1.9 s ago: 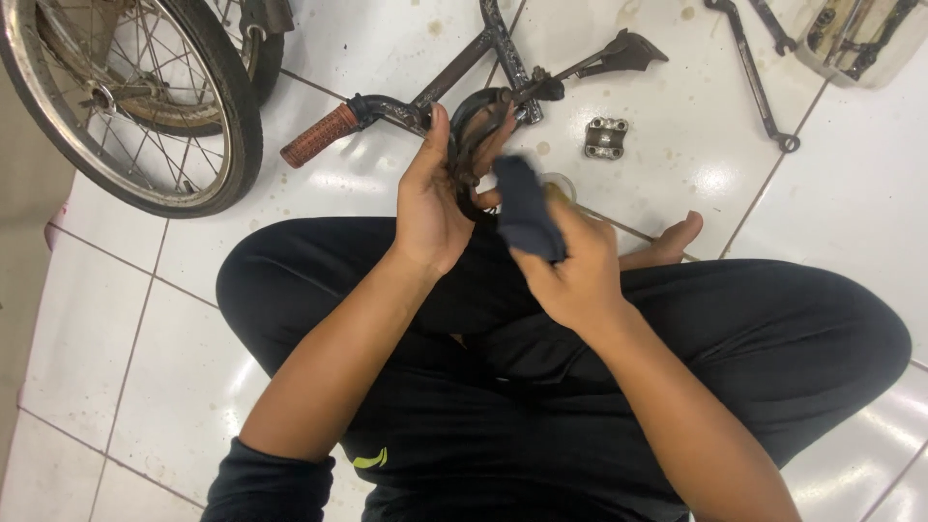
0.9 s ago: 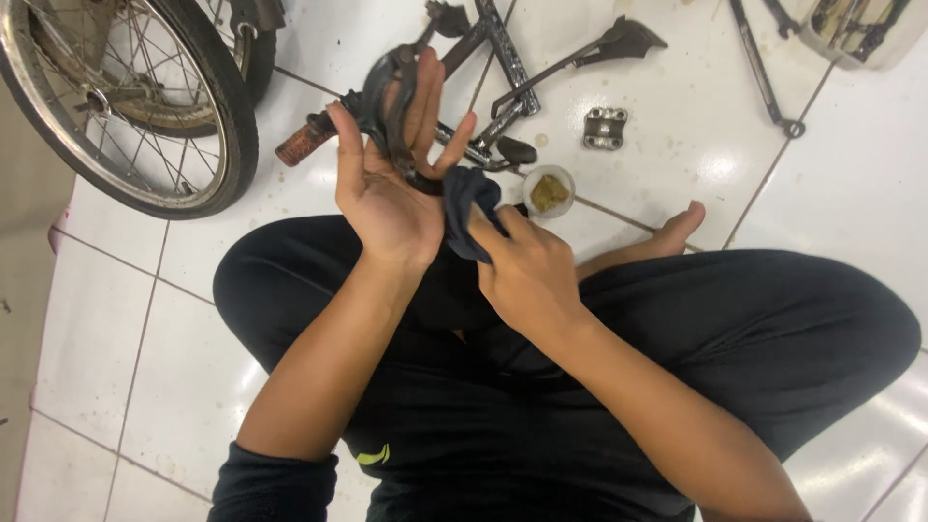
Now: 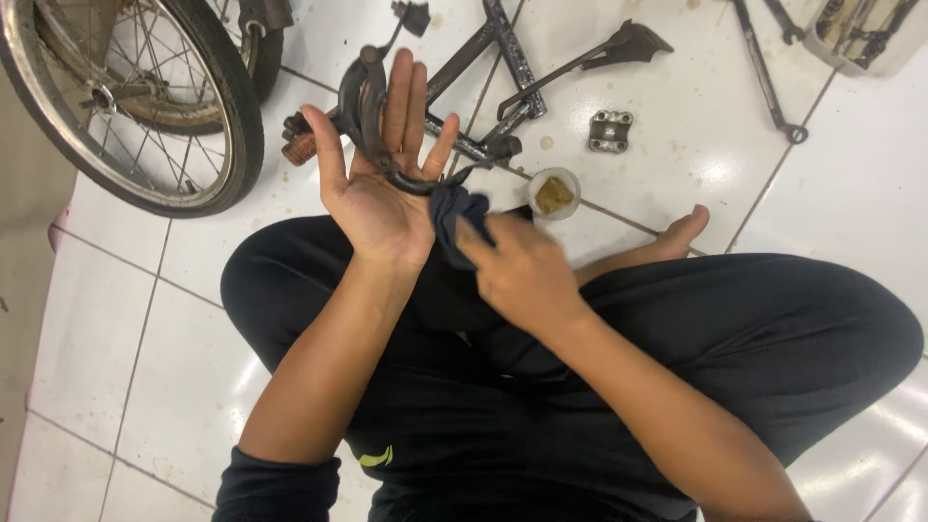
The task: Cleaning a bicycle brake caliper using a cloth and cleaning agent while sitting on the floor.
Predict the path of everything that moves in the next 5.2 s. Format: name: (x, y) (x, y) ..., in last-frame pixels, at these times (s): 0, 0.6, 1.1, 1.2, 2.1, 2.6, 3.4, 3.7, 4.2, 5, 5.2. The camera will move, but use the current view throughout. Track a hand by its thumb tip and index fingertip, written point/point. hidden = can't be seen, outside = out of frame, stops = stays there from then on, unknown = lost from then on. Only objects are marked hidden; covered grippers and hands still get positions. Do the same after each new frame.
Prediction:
black bicycle brake caliper: (371, 126) (375, 130) (429, 134) (415, 131) (391, 124) (400, 130) (396, 125) (409, 130) (396, 131) (383, 125) (394, 134)
dark blue cloth: (457, 222) (488, 211) (470, 221) (466, 219) (479, 209) (508, 220) (475, 226) (468, 222) (473, 225) (475, 238) (551, 197)
left hand: (302, 124)/(385, 74) (307, 126)/(389, 79) (377, 129)/(458, 88) (362, 127)/(441, 81) (325, 123)/(405, 68) (331, 113)/(417, 75) (332, 122)/(412, 93) (350, 112)/(419, 76) (337, 119)/(412, 77) (317, 120)/(395, 93) (328, 121)/(412, 95)
right hand: (494, 248)/(468, 214) (504, 242)/(492, 203) (494, 250)/(467, 225) (505, 244)/(463, 210) (506, 248)/(478, 201) (504, 245)/(499, 222) (477, 258)/(483, 233) (479, 241)/(471, 225) (485, 254)/(480, 214) (488, 270)/(488, 239) (544, 223)/(552, 197)

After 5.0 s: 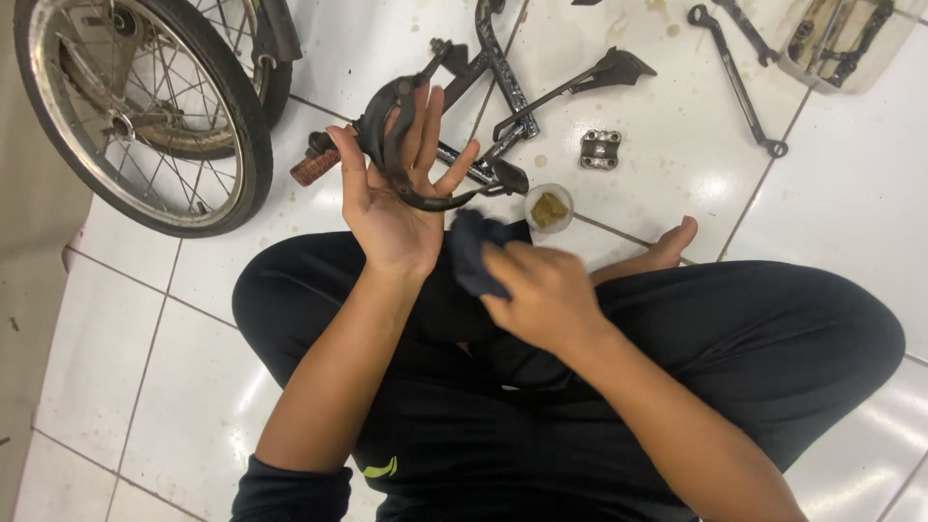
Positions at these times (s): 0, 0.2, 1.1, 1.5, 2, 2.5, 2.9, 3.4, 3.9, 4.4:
black bicycle brake caliper: (392, 145) (402, 153) (412, 160) (406, 153) (397, 149) (400, 150) (424, 154) (432, 161) (408, 152) (403, 148)
dark blue cloth: (476, 251) (547, 212) (534, 220) (547, 227) (538, 233) (477, 243) (479, 244) (465, 234) (470, 245) (477, 243)
left hand: (332, 141)/(403, 116) (342, 142)/(418, 119) (358, 130)/(448, 122) (350, 126)/(440, 122) (336, 131)/(420, 113) (342, 142)/(418, 106) (377, 139)/(438, 105) (382, 145)/(446, 122) (351, 144)/(425, 104) (344, 140)/(413, 100)
right hand: (488, 281)/(488, 252) (540, 236)/(548, 211) (545, 260)/(535, 210) (550, 253)/(533, 208) (532, 260)/(544, 251) (474, 272)/(488, 264) (475, 260)/(483, 252) (465, 262)/(467, 243) (477, 266)/(470, 246) (486, 264)/(476, 244)

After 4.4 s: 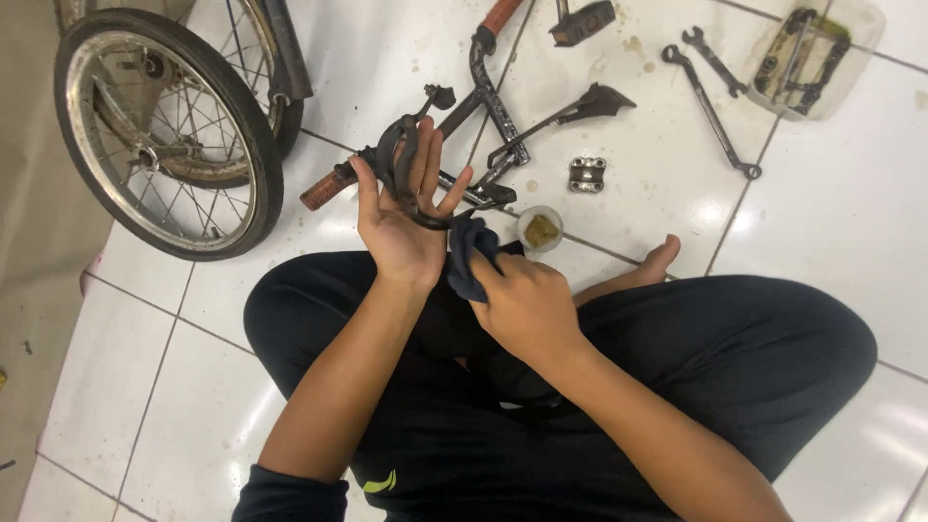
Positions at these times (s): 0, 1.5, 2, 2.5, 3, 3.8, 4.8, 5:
black bicycle brake caliper: (402, 168) (411, 168) (449, 186) (464, 197) (487, 184) (473, 193) (485, 184) (479, 188)
dark blue cloth: (471, 255) (479, 252) (503, 216) (521, 200) (483, 232) (497, 230) (495, 234) (503, 229)
left hand: (349, 162)/(411, 127) (359, 158)/(423, 124) (408, 166)/(473, 155) (432, 172)/(491, 169) (453, 177)/(495, 214) (451, 169)/(504, 183) (456, 184)/(491, 208) (454, 177)/(500, 196)
right hand: (481, 275)/(470, 256) (487, 273)/(480, 258) (497, 234)/(495, 223) (506, 229)/(523, 228) (477, 274)/(481, 246) (490, 262)/(510, 259) (489, 273)/(487, 241) (505, 258)/(492, 246)

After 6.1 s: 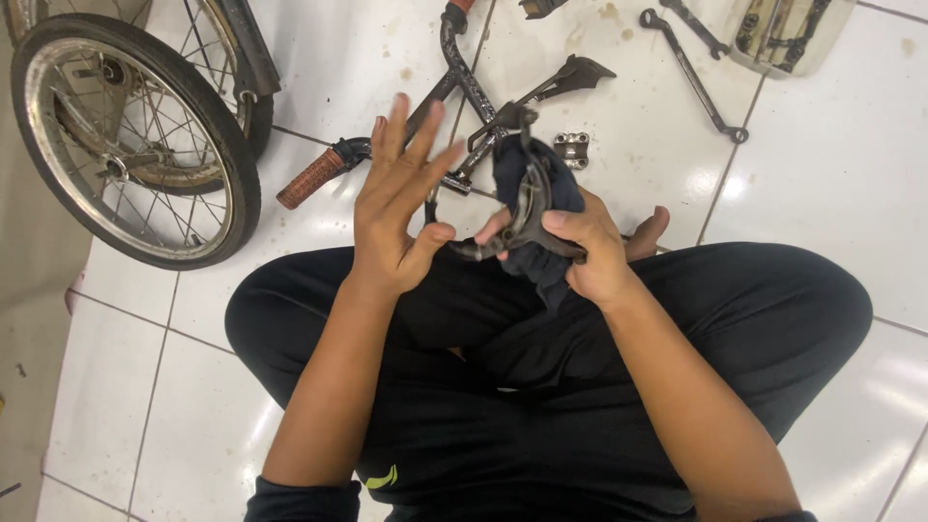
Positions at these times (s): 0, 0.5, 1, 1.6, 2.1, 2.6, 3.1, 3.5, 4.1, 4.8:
black bicycle brake caliper: (525, 225) (497, 235) (485, 226) (465, 184) (467, 185) (473, 197) (478, 203) (472, 212) (475, 195) (483, 192)
dark blue cloth: (542, 203) (519, 224) (510, 199) (560, 150) (511, 198) (515, 193) (529, 175) (498, 207) (507, 210) (524, 164)
left hand: (455, 242)/(468, 143) (503, 267)/(481, 260) (495, 259)/(476, 267) (484, 208)/(467, 213) (478, 207)/(461, 199) (478, 223)/(462, 209) (472, 230)/(459, 217) (473, 238)/(458, 226) (450, 169)/(456, 152) (474, 194)/(473, 184)
right hand: (553, 219)/(506, 187) (509, 234)/(489, 237) (499, 231)/(528, 242) (519, 180)/(538, 190) (501, 227)/(511, 213) (511, 225)/(515, 206) (513, 212)/(523, 188) (495, 193)/(483, 201) (520, 192)/(495, 180) (526, 175)/(513, 181)

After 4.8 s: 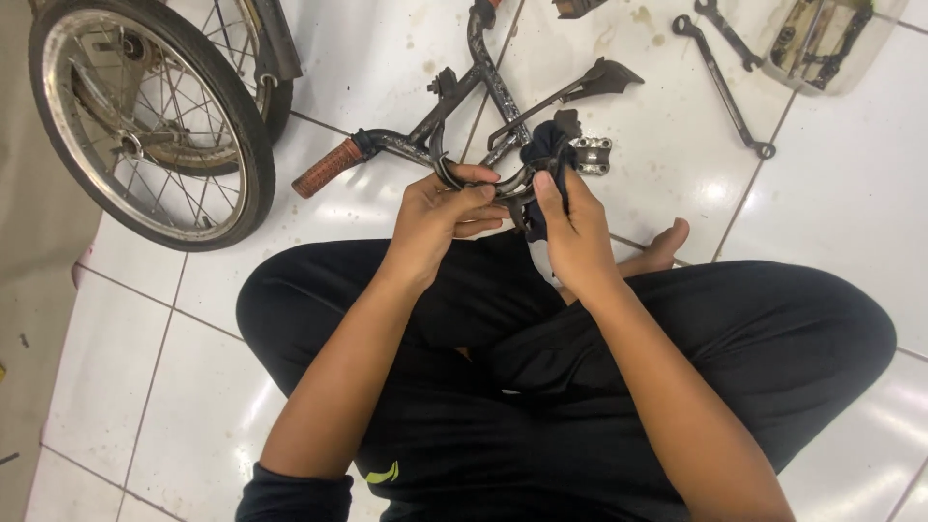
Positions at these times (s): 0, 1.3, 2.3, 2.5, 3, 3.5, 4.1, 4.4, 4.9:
black bicycle brake caliper: (500, 188) (465, 168) (476, 173) (478, 172) (477, 180) (477, 181) (478, 186) (476, 204) (495, 212)
dark blue cloth: (544, 162) (516, 193) (521, 199) (517, 210) (525, 206) (536, 194) (563, 187) (557, 177) (551, 172)
left hand: (491, 190)/(490, 180) (475, 178)/(469, 158) (481, 174)/(485, 172) (483, 173)/(486, 173) (473, 167)/(480, 175) (469, 164)/(476, 166) (466, 167)/(473, 163) (471, 185)/(476, 182) (490, 196)/(496, 185)
right hand: (545, 174)/(530, 179) (499, 242)/(507, 201) (514, 238)/(517, 216) (514, 242)/(507, 248) (517, 239)/(522, 244) (530, 238)/(537, 230) (549, 208)/(548, 230) (533, 205)/(527, 202) (535, 200)/(541, 210)

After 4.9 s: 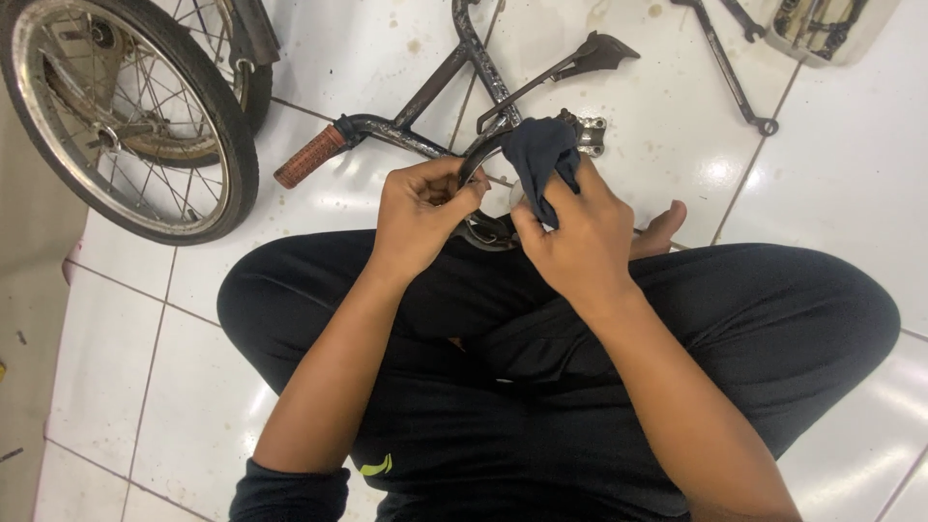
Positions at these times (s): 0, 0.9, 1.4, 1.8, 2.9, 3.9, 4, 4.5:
black bicycle brake caliper: (486, 203) (485, 207) (483, 202) (485, 201) (482, 199) (493, 220) (499, 220) (505, 208)
dark blue cloth: (542, 160) (548, 159) (542, 166) (549, 160) (549, 153) (555, 164) (561, 165) (582, 166)
left hand: (480, 186)/(486, 174) (482, 192)/(487, 172) (477, 192)/(482, 174) (480, 196)/(484, 180) (481, 183)/(484, 164) (501, 201)/(488, 186) (487, 205)/(495, 190) (493, 209)/(509, 152)
right hand: (527, 190)/(532, 201) (543, 197)/(551, 160) (519, 214)/(551, 170) (530, 202)/(556, 153) (518, 198)/(530, 187) (516, 165)/(572, 150) (520, 171)/(578, 161) (556, 159)/(566, 168)

